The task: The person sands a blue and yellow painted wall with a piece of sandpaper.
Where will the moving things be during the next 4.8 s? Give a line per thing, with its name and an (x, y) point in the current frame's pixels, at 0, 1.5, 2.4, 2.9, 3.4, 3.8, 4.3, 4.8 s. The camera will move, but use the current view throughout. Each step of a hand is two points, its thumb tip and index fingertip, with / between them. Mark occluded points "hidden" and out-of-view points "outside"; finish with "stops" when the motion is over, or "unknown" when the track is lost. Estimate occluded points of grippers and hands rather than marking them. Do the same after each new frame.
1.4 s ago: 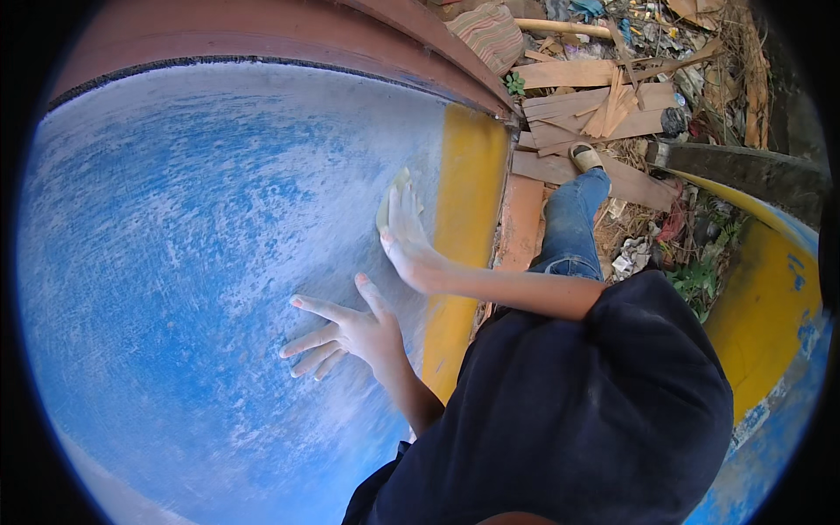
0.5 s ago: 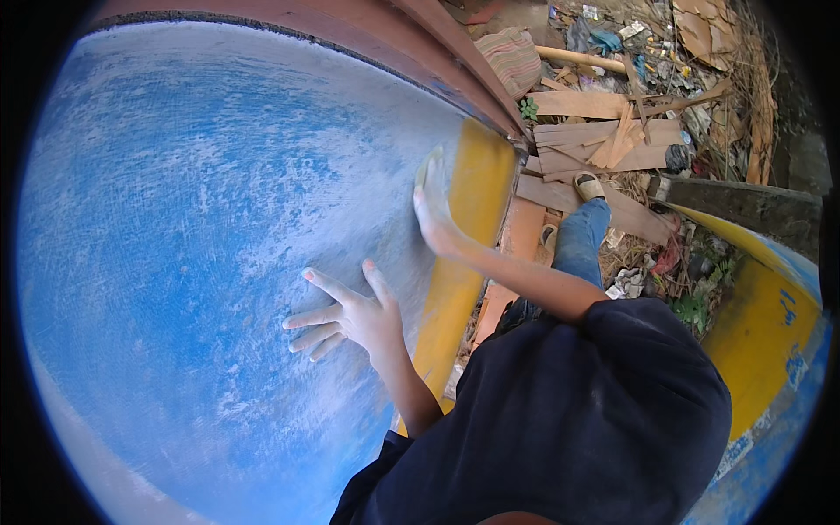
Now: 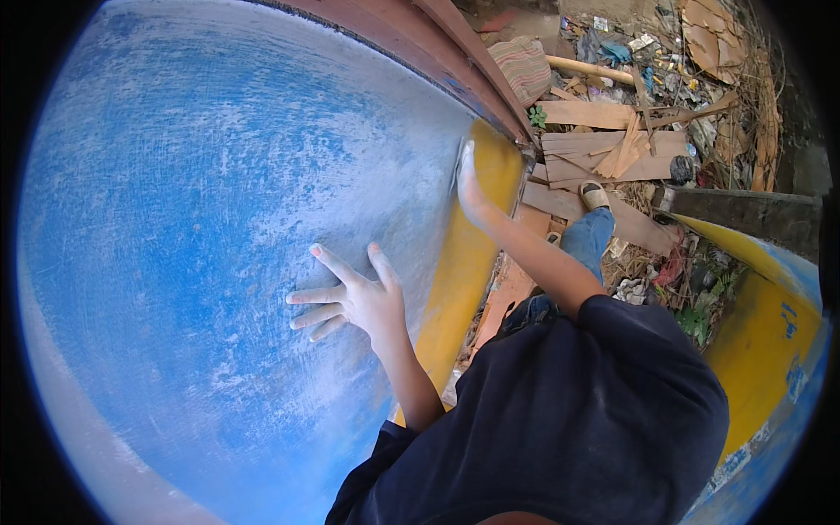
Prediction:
pale sandpaper sheet: (461, 164) (328, 95) (237, 213) (238, 218) (234, 225) (212, 241) (292, 321) (317, 386)
left hand: (376, 249)/(312, 248) (379, 231)/(333, 222) (383, 271)/(326, 290) (306, 231)/(228, 255) (271, 188)/(199, 226) (241, 198)/(177, 231) (311, 290)/(270, 318) (333, 352)/(310, 386)
right hand: (443, 167)/(449, 156) (334, 180)/(302, 117) (294, 240)/(225, 235) (276, 189)/(237, 216) (243, 182)/(213, 198) (240, 170)/(213, 183) (244, 178)/(217, 186) (274, 321)/(267, 330)

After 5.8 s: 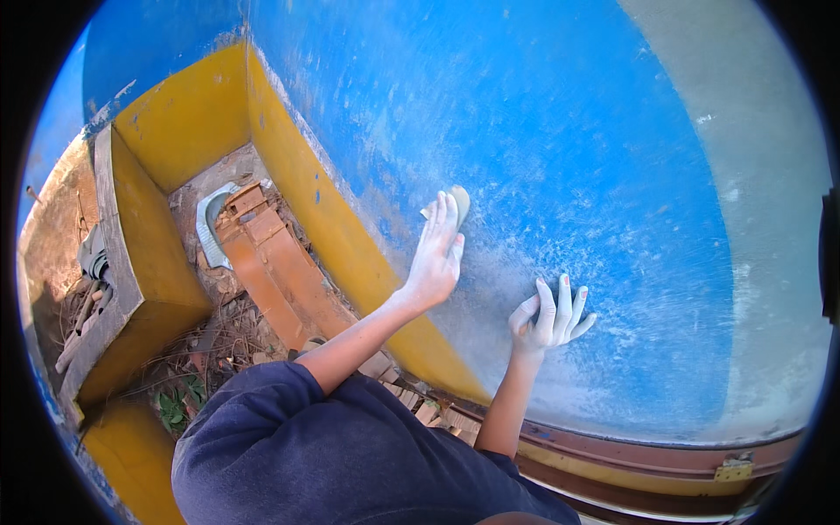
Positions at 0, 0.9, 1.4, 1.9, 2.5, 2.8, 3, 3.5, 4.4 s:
pale sandpaper sheet: (449, 209) (487, 252) (571, 307) (612, 344) (626, 294) (594, 327) (595, 309) (564, 320) (507, 270)
left hand: (459, 231)/(445, 190) (487, 258)/(494, 210) (563, 315)/(594, 283) (599, 356)/(636, 331) (614, 331)/(634, 297) (592, 345)/(605, 312) (599, 340)/(604, 308) (578, 343)/(570, 312) (526, 308)/(510, 271)
right hand: (543, 296)/(543, 281) (592, 364)/(620, 366) (616, 399)/(642, 404) (601, 405)/(626, 408) (598, 401)/(625, 399) unknown

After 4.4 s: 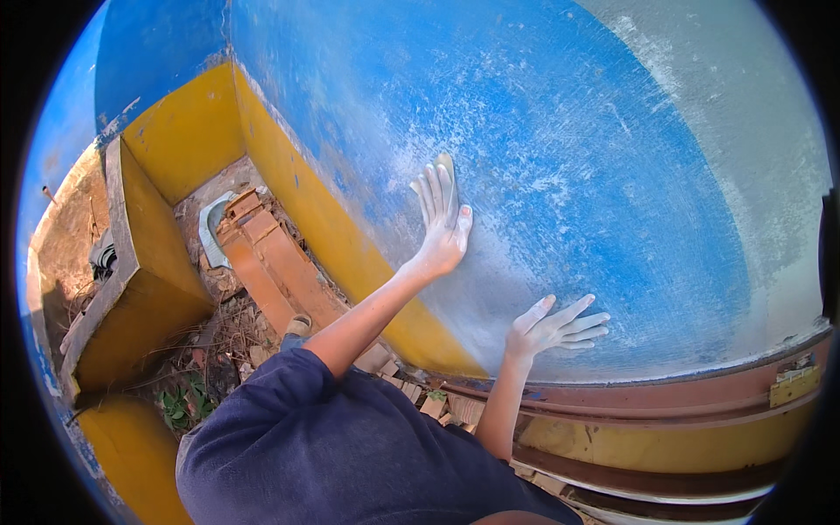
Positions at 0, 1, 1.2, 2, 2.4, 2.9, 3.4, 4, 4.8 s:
pale sandpaper sheet: (440, 181) (406, 74) (428, 73) (484, 81) (521, 155) (568, 230) (615, 274) (680, 196) (409, 39)
left hand: (470, 222)/(443, 182) (418, 107)/(409, 59) (439, 103)/(438, 50) (472, 111)/(505, 51) (510, 176)/(532, 118) (551, 251)/(589, 204) (600, 291)/(651, 255) (650, 225)/(703, 184) (428, 120)/(440, 78)
right hand: (548, 297)/(589, 293) (533, 211)/(575, 209) (564, 204)/(607, 198) (572, 224)/(609, 213) (595, 289)/(632, 282) (595, 321)/(625, 314) (598, 329)/(627, 319) (607, 331)/(640, 325) (498, 165)/(532, 139)

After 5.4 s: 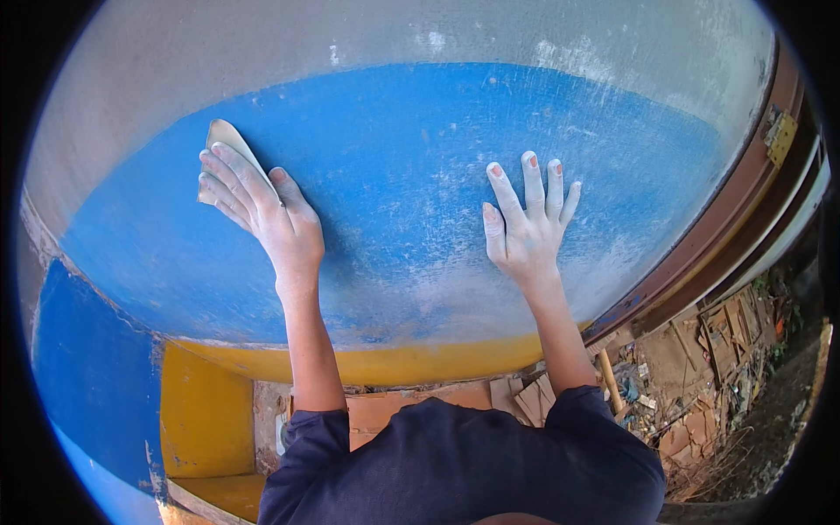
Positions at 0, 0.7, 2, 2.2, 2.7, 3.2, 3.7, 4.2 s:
pale sandpaper sheet: (232, 163) (495, 247) (636, 232) (722, 109) (743, 40) hidden hidden outside
left hand: (281, 182)/(225, 156) (503, 260)/(489, 216) (562, 230)/(572, 191) (512, 198)/(520, 156) (516, 123)/(538, 71) (632, 44)/(657, 10) (614, 24)/outside (518, 74)/(547, 25)
right hand: (486, 208)/(486, 172) (599, 219)/(618, 191) (624, 237)/(647, 210) (697, 138)/(725, 110) (714, 64)/(738, 47) unknown

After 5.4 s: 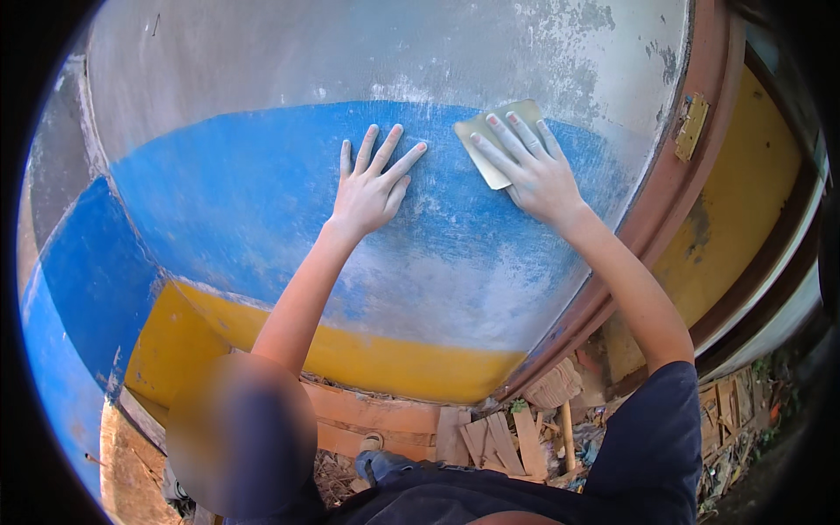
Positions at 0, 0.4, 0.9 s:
pale sandpaper sheet: (501, 142) (417, 180) (415, 192)
left hand: (401, 177)/(422, 147) (325, 185)/(324, 156) (330, 207)/(324, 176)
right hand: (510, 158)/(489, 121) (417, 195)/(402, 157) (410, 202)/(422, 163)

